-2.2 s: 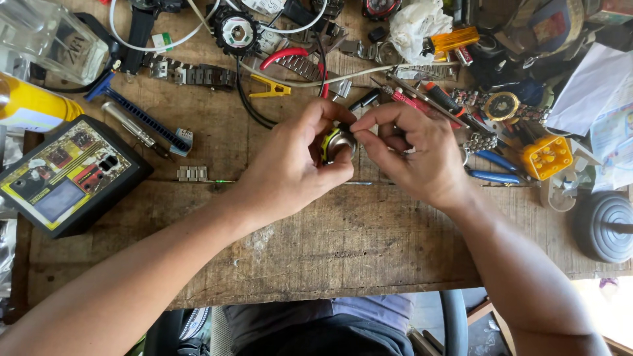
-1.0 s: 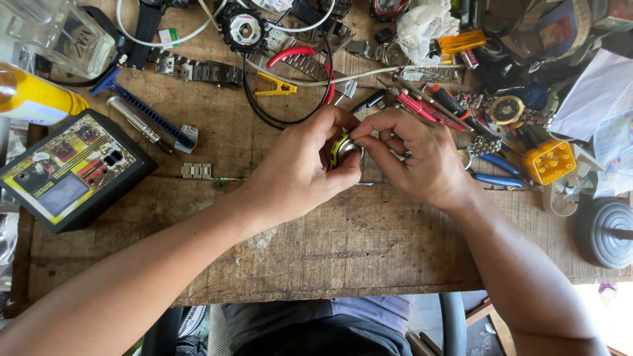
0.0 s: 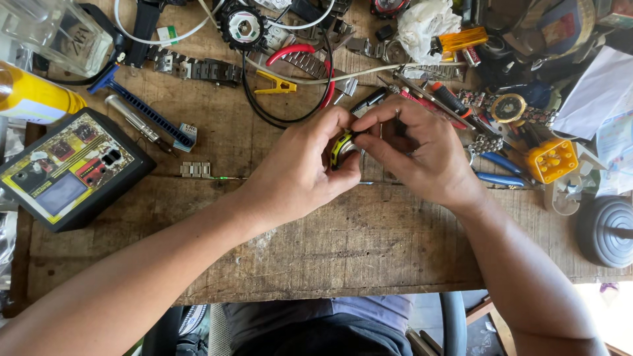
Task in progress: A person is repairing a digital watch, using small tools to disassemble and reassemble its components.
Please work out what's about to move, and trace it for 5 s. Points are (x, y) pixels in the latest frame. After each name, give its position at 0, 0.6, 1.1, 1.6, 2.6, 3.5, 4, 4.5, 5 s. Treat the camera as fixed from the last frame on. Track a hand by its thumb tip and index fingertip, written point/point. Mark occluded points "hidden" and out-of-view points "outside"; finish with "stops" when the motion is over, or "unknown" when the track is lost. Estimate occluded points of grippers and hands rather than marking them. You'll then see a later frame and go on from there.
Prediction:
yellow-green and black digital watch case: (343, 148) (342, 150) (344, 141) (331, 127) (332, 129) (331, 135) (335, 131) (330, 102) (340, 115)
small black precision screwdriver: hidden (398, 126) (402, 124) (388, 138) (377, 144) (374, 141) (367, 136) hidden hidden
left hand: (354, 161)/(350, 146) (357, 168)/(357, 143) (359, 154)/(357, 132) (345, 143)/(341, 113) (347, 145)/(339, 114) (346, 149)/(344, 117) (348, 143)/(346, 119) (338, 113)/(327, 84) (347, 131)/(347, 101)
right hand: (359, 140)/(359, 127) (357, 140)/(365, 131) (363, 131)/(364, 118) (375, 143)/(380, 126) (358, 142)/(358, 126) (365, 147)/(374, 127) (369, 137)/(377, 132) (384, 143)/(382, 130) (378, 148)/(386, 135)

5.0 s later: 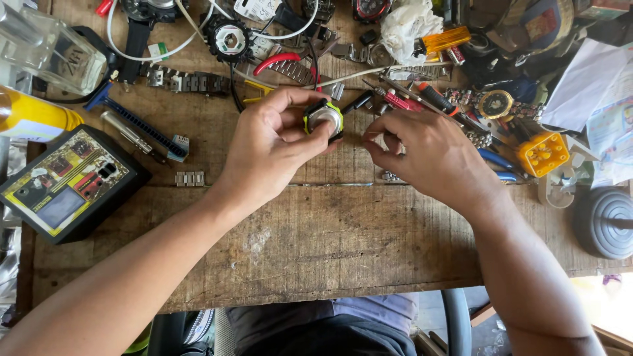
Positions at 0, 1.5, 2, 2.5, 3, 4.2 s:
yellow-green and black digital watch case: (323, 121) (322, 128) (322, 131) (319, 133) (319, 134) (327, 138)
small black precision screwdriver: hidden (386, 138) (389, 127) hidden hidden (394, 126)
left hand: (331, 135)/(330, 106) (336, 139)/(316, 126) (337, 143)/(312, 112) (336, 140)/(319, 122) (338, 140)/(321, 122) (342, 152)/(330, 128)
right hand: (366, 151)/(373, 137) (349, 140)/(351, 131) (356, 130)/(360, 122) (353, 134)/(356, 129) (348, 134)/(354, 128) (350, 141)/(354, 128)

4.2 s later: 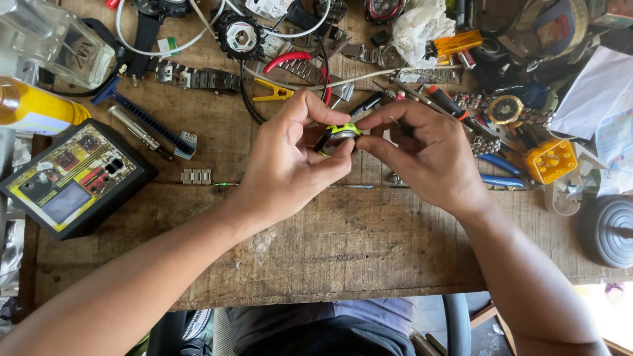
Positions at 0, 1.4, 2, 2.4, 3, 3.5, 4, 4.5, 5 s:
yellow-green and black digital watch case: (338, 138) (331, 130) (325, 121) (325, 122) (325, 125) (321, 126) (323, 125) (327, 126) (329, 124)
small black precision screwdriver: (405, 129) (393, 132) (387, 128) (383, 133) (380, 137) (372, 137) (372, 137) (367, 137) (359, 126)
left hand: (353, 153)/(342, 128) (346, 137)/(340, 117) (339, 129)/(334, 108) (339, 130)/(333, 109) (339, 132)/(335, 111) (338, 130)/(336, 111) (339, 131)/(335, 113) (343, 131)/(338, 117) (343, 128)/(340, 117)
right hand: (360, 143)/(365, 129) (356, 132)/(354, 119) (373, 130)/(371, 116) (367, 134)/(366, 121) (361, 137)/(367, 126) (360, 143)/(373, 132) (359, 144)/(374, 131) (360, 140)/(368, 128) (375, 123)/(364, 148)

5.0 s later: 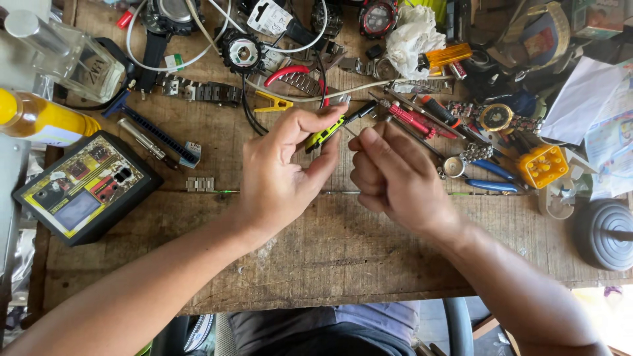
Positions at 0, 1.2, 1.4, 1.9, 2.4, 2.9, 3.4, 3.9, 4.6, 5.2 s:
right hand: (370, 132)/(359, 156) (361, 139)/(372, 151) (349, 151)/(367, 154) (350, 149)/(368, 157) (353, 151)/(370, 147) (360, 143)/(372, 146) (371, 129)/(380, 148) (374, 130)/(375, 152) (366, 137)/(374, 148) (365, 142)/(376, 150)

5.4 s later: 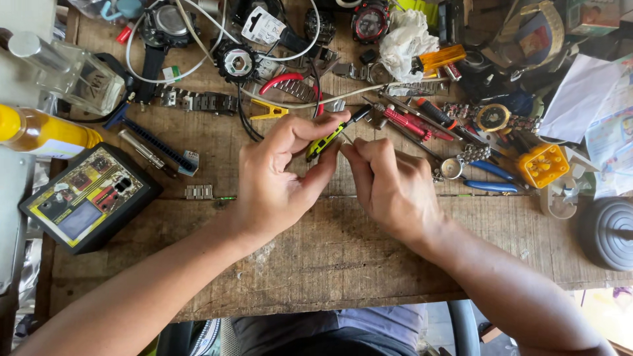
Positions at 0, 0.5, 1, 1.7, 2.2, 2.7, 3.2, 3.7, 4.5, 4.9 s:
yellow-green and black digital watch case: (325, 141) (328, 144) (320, 144) (339, 147) (340, 151) (319, 127) (319, 129) (307, 119) (309, 126) (327, 150)
small black precision screwdriver: (350, 141) (355, 140) (365, 152) (382, 149) (377, 147) (372, 145) (369, 147) (370, 133) (366, 145) (366, 145)
left hand: (337, 150)/(335, 131) (340, 150)/(338, 135) (336, 147)/(330, 136) (346, 162)/(354, 112) (343, 165)/(349, 125) (327, 137)/(328, 105) (328, 139)/(329, 108) (317, 127)/(326, 111) (320, 128)/(330, 133) (340, 155)/(344, 165)
right hand: (348, 155)/(363, 151) (371, 133)/(358, 158) (362, 162)/(366, 145) (364, 153)/(366, 134) (360, 156)/(363, 140) (373, 150)/(377, 135) (371, 153)/(374, 136) (373, 142)/(374, 127) (436, 130)/(428, 124) (409, 175)/(412, 165)

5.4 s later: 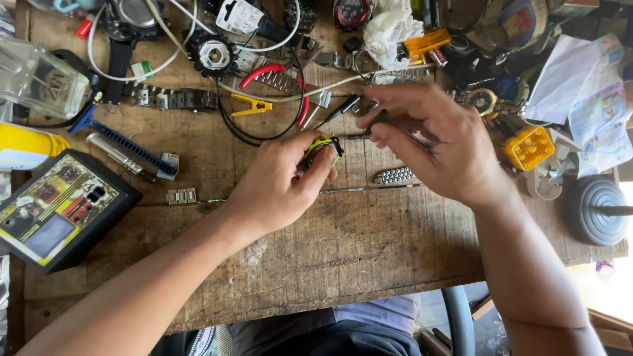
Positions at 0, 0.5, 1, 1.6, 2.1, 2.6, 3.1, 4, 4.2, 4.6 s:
yellow-green and black digital watch case: (322, 151) (317, 144) (315, 141) (313, 140) (314, 141) (311, 138) (306, 133) (304, 129) (305, 128) (311, 126)
small dark gray precision screwdriver: (378, 120) (362, 132) (360, 133) (355, 134) (354, 134) (354, 136) (333, 132) (344, 137) (345, 139) (332, 132)
left hand: (337, 155)/(336, 171) (330, 147)/(330, 165) (325, 145)/(329, 163) (324, 144)/(327, 164) (325, 143)/(327, 163) (321, 143)/(327, 159) (313, 140)/(317, 114) (313, 142)/(312, 119) (314, 141)/(315, 119) (318, 139)/(314, 109)
right hand: (378, 130)/(372, 91) (360, 137)/(365, 120) (360, 139)/(373, 120) (357, 138)/(371, 125) (354, 139)/(369, 123) (351, 142)/(357, 130) (342, 139)/(343, 130) (336, 143)/(349, 122) (343, 143)/(349, 132) (350, 129)/(336, 152)

